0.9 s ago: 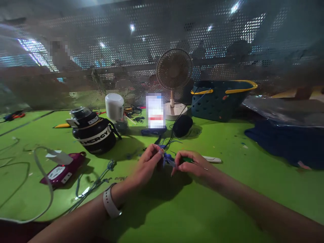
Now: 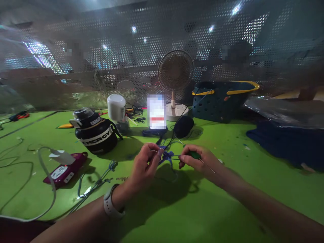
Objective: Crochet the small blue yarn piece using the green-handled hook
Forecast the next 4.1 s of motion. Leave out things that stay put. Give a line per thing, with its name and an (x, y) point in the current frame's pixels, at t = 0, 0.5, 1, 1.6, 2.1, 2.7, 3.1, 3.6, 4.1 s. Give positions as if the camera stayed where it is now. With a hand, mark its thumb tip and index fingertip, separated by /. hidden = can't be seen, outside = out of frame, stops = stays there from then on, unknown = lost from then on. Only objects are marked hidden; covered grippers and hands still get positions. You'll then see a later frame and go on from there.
small blue crochet piece: (168, 156) (166, 152) (170, 157) (166, 158) (169, 166) (167, 156) (175, 160) (174, 163) (172, 164)
green-handled crochet hook: (192, 155) (194, 154) (200, 149) (197, 150) (195, 154) (194, 154) (193, 153) (192, 156) (186, 153)
left hand: (162, 151)/(160, 152) (162, 149)/(157, 151) (165, 154)/(164, 156) (157, 160)/(159, 169) (162, 164)/(158, 175) (165, 153)/(164, 145) (169, 162)/(169, 159) (171, 162)/(171, 162) (176, 167)/(172, 168)
right hand: (180, 156)/(182, 162) (187, 158)/(189, 162) (189, 151)/(192, 157) (187, 154)/(190, 159) (186, 159)/(188, 164) (182, 157)/(185, 162) (180, 155)/(183, 157) (178, 157)/(181, 161) (178, 165)/(172, 152)

